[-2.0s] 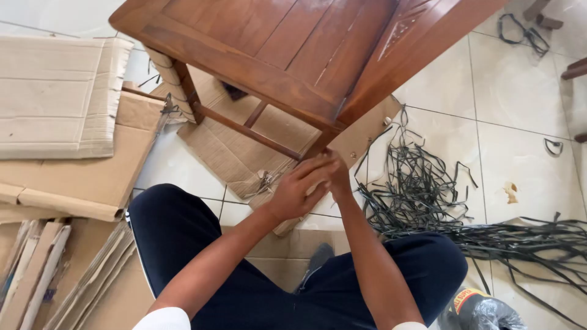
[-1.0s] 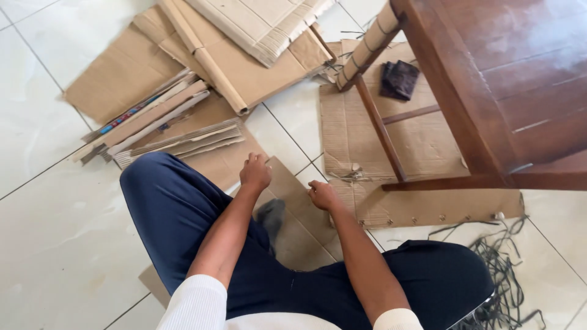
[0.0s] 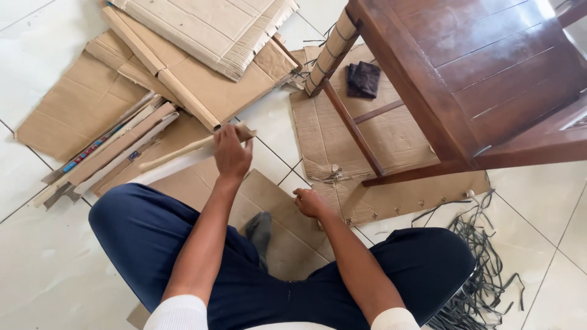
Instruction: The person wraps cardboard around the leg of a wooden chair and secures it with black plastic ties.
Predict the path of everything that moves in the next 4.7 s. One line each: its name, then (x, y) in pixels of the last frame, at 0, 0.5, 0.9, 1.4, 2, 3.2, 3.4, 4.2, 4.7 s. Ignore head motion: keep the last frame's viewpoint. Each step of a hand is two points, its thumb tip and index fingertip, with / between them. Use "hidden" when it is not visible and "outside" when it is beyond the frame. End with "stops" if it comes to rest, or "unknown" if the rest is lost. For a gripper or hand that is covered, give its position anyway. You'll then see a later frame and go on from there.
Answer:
folded cardboard strip: (197, 147) (319, 165) (375, 158) (430, 165) (437, 163) (428, 171) (421, 170) (390, 175) (389, 161)
folded cardboard strip: (182, 162) (251, 126) stops
left hand: (252, 139)/(238, 131) (339, 180)/(344, 164) (392, 165)/(392, 148) (428, 164)/(429, 151) (442, 157)/(451, 144) (459, 177)/(453, 175) (453, 174)/(448, 168) (416, 183)/(404, 155) (421, 172)/(408, 155)
right hand: (295, 199)/(294, 192) (327, 163)/(326, 149) (368, 167)/(365, 165) (441, 179)/(441, 174) (450, 168)/(462, 163) (436, 179)/(454, 169) (430, 181)/(454, 170) (407, 217)/(412, 217) (406, 219)/(410, 219)

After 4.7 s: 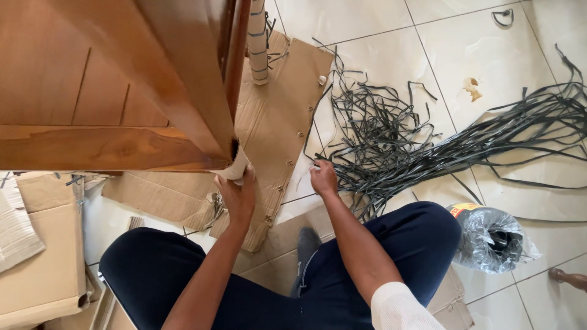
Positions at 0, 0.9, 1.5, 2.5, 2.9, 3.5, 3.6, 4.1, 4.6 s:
folded cardboard strip: (235, 170) (239, 169) (239, 165) (248, 173) (247, 184) stops
black plastic tie: (312, 158) (308, 149) (273, 178) (263, 183) (262, 181) (272, 181) (277, 180) (273, 186) (273, 187)
left hand: (251, 168)/(229, 164) (256, 164)/(218, 158) (253, 170)/(232, 152) (266, 167)/(256, 152) (249, 182)/(249, 155) (249, 175)/(254, 162) (249, 176)/(254, 161) (249, 178)/(253, 161) (249, 182)/(255, 166)
right hand: (311, 168)/(315, 162) (302, 157)/(301, 151) (276, 141)/(273, 140) (236, 187)/(248, 157) (234, 187)/(242, 159) (257, 189)/(252, 158) (271, 173)/(260, 166) (266, 161)/(262, 146) (263, 165)/(257, 157)

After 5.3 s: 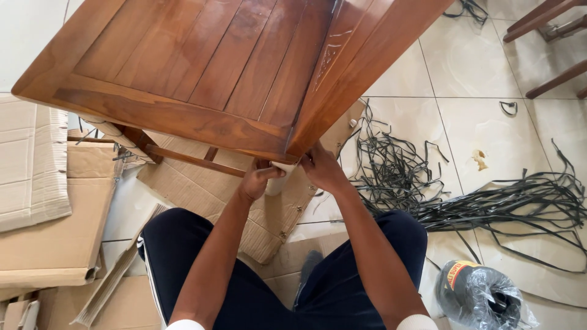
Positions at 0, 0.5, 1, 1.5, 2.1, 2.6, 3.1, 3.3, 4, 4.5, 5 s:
black plastic tie: (314, 188) (322, 208) (315, 205) (317, 202) (293, 173) (280, 167) (267, 162) (270, 165) (280, 177) (289, 170) (290, 160)
left hand: (280, 173)/(286, 158) (278, 169)/(267, 148) (261, 161)/(257, 149) (268, 161)/(269, 154) (256, 167)/(257, 165) (270, 178)/(272, 176) (262, 173)/(265, 171) (264, 178)/(264, 180) (276, 183)/(275, 184) (280, 177)/(282, 174) (282, 181)/(280, 180)
right hand: (299, 154)/(300, 138) (289, 170)/(289, 153) (275, 169)/(285, 146) (277, 171)/(282, 148) (275, 171)/(282, 152) (277, 167)/(289, 155) (272, 164)/(287, 155) (272, 161)/(287, 154) (290, 171)/(291, 168) (290, 166)/(292, 166) (295, 163)/(301, 162)

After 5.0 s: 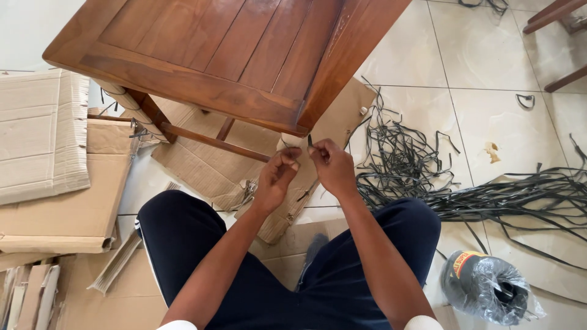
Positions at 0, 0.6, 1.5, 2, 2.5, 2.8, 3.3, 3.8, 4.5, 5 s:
black plastic tie: (305, 147) (301, 150) (300, 163) (296, 165) (294, 157) (294, 156) (293, 155) (292, 155) (293, 149) (292, 149)
left hand: (296, 167)/(294, 166) (303, 178)/(301, 175) (285, 165)/(281, 157) (296, 169)/(296, 163) (290, 158)/(292, 159) (288, 163)/(290, 161) (289, 164)/(289, 160) (273, 147)/(289, 153) (287, 155)/(288, 150) (288, 160)/(285, 156)
right hand: (309, 150)/(315, 150) (307, 150)/(311, 148) (297, 158)/(298, 160) (298, 158)/(300, 161) (304, 158)/(305, 157) (303, 160)/(301, 155) (306, 161)/(297, 152) (300, 158)/(299, 153) stops

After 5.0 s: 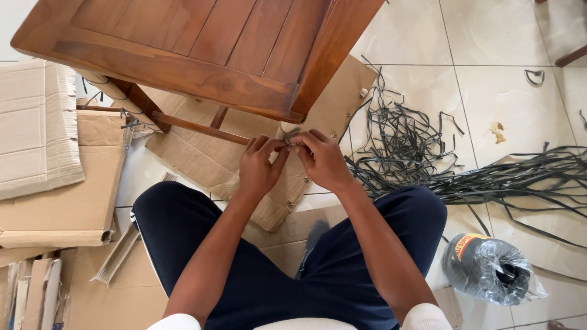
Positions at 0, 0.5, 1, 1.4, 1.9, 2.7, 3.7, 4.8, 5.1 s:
left hand: (286, 149)/(283, 145) (279, 152)/(276, 152) (271, 143)/(268, 143) (280, 154)/(284, 149) (288, 148)/(288, 144) (292, 143)/(298, 137) (290, 139)/(287, 132) (290, 135)/(288, 132) (288, 140)/(283, 133)
right hand: (299, 146)/(294, 140) (308, 136)/(308, 134) (309, 129)/(311, 127) (305, 142)/(302, 137) (295, 146)/(293, 139) (306, 149)/(303, 144) (301, 145)/(295, 140) (297, 150)/(297, 150) (295, 156)/(296, 154)

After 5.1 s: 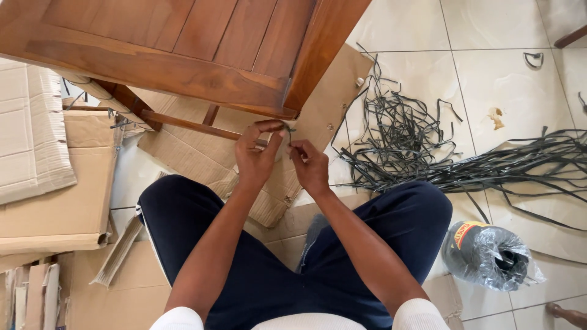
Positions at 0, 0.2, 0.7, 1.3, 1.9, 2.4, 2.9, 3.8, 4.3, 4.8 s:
black plastic tie: hidden hidden hidden (348, 153) (361, 141) (290, 159) (297, 164) (269, 117) (263, 126) (272, 155)
left hand: (282, 132)/(278, 125) (273, 127)/(273, 127) (305, 171)/(305, 166) (305, 196)/(301, 191) (302, 190)/(299, 186) (292, 161)/(293, 168) (293, 179)/(292, 185) (260, 128)/(263, 110) (254, 133)/(254, 135) (271, 145)/(272, 148)
right hand: (291, 148)/(292, 146) (292, 151)/(295, 147) (307, 163)/(307, 160) (347, 158)/(355, 153) (362, 146)/(364, 141) (292, 179)/(291, 177) (303, 160)/(296, 161) (296, 123)/(291, 115) (298, 126)/(302, 129) (283, 153)/(285, 156)

